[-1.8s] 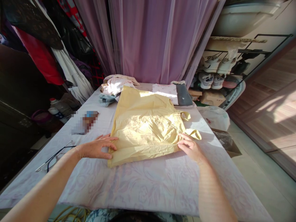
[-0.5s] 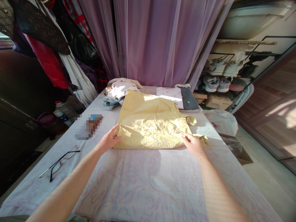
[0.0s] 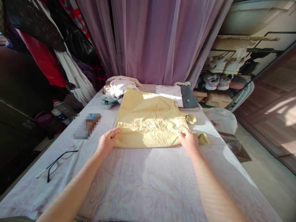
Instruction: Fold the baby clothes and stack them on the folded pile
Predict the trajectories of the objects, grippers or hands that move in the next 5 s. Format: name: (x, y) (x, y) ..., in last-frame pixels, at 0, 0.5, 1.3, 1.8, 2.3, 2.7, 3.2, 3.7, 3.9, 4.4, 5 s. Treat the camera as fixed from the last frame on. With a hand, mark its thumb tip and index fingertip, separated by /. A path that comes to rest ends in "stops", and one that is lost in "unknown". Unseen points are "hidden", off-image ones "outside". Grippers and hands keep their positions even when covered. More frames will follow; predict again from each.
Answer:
left hand: (117, 134)/(119, 128) (118, 134)/(120, 127) (135, 136)/(133, 126) (131, 135)/(129, 126) (116, 133)/(115, 126) (124, 131)/(122, 123) (112, 130)/(116, 127) (116, 144)/(113, 145) (117, 143)/(115, 144) (117, 140)/(117, 136) (117, 142)/(116, 138)
right hand: (178, 132)/(178, 128) (179, 132)/(178, 127) (169, 142)/(170, 132) (172, 141)/(171, 133) (167, 144)/(166, 137) (167, 144)/(166, 137) (167, 144)/(167, 137) (167, 145)/(167, 137) (167, 145)/(167, 138) (163, 139)/(163, 133) (122, 127)/(124, 129)

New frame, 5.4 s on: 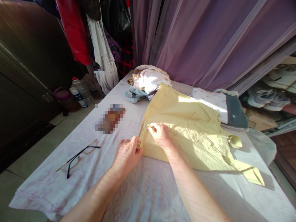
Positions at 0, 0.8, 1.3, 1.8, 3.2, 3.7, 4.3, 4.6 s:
yellow sleeveless baby top: (186, 131) (186, 130) (185, 130) (184, 129) (178, 128) (180, 129) stops
left hand: (139, 149)/(139, 144) (142, 149)/(149, 143) (145, 150)/(142, 134) (143, 133)/(140, 122) (155, 138)/(152, 126) (144, 129)/(137, 118) (156, 134)/(155, 124) (150, 131)/(147, 121)
right hand: (149, 128)/(149, 129) (154, 128)/(149, 127) (147, 137)/(145, 127) (146, 135)/(145, 126) (204, 158)/(201, 145) (203, 157)/(200, 144) (195, 156)/(192, 143) (206, 161)/(203, 149)

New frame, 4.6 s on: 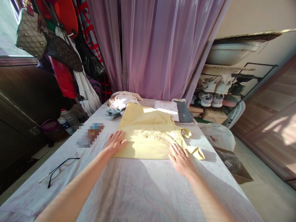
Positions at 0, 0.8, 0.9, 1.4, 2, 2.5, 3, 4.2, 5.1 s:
yellow sleeveless baby top: (148, 133) (147, 133) (146, 133) (146, 131) (146, 132) (146, 134) (147, 133) (147, 138) (146, 141)
left hand: (124, 139)/(123, 132) (124, 141)/(123, 133) (123, 141)/(123, 134) (139, 141)/(139, 134) (138, 134)/(135, 130) (133, 134)/(132, 128) (132, 133)/(129, 127) (125, 111)/(127, 111) (119, 137)/(124, 139)
right hand: (171, 154)/(169, 145) (164, 155)/(163, 145) (168, 155)/(167, 146) (142, 142)/(141, 135) (149, 133)/(147, 131) (161, 132)/(160, 127) (164, 125)/(163, 126) (169, 125)/(166, 125) (165, 133)/(161, 132)

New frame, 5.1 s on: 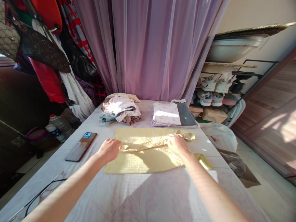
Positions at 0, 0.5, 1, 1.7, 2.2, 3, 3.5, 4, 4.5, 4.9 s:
left hand: (116, 149)/(121, 149) (134, 137)/(132, 131) (127, 136)/(123, 130) (153, 140)/(149, 133) (127, 136)/(125, 129) (125, 135)/(123, 130) (151, 138)/(148, 132) (130, 137)/(126, 131) (130, 137)/(126, 131) unknown
right hand: (168, 140)/(162, 139) (141, 138)/(142, 131) (163, 137)/(165, 130) (163, 137)/(165, 131) (159, 135)/(161, 129) (166, 138)/(167, 132) (166, 138)/(166, 131) (166, 138)/(166, 131) (146, 139)/(147, 133) (164, 139)/(165, 132)

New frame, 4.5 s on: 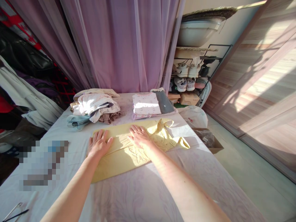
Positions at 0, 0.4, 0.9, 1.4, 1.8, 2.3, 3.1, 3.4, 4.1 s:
yellow sleeveless baby top: (127, 150) (128, 150) (129, 148) (128, 148) (124, 150) (116, 152) (119, 151) (118, 150) (123, 151)
right hand: (128, 136)/(129, 128) (147, 131)/(148, 124) (166, 125)/(164, 124) (174, 139)/(177, 142) (165, 133)/(165, 135) (123, 144)/(123, 144) (142, 125)/(141, 123) (137, 121)/(139, 120) (143, 136)/(145, 132)

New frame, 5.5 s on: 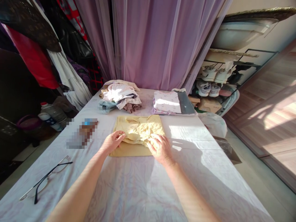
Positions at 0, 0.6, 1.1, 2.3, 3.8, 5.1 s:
left hand: (125, 136)/(125, 135) (123, 137)/(122, 136) (130, 142)/(133, 137) (128, 120)/(124, 121) (131, 126)/(129, 120) (146, 132)/(144, 125)
right hand: (149, 142)/(147, 140) (148, 142)/(145, 143) (146, 144)/(145, 147) (136, 130)/(136, 124) (136, 129)/(136, 124) unknown

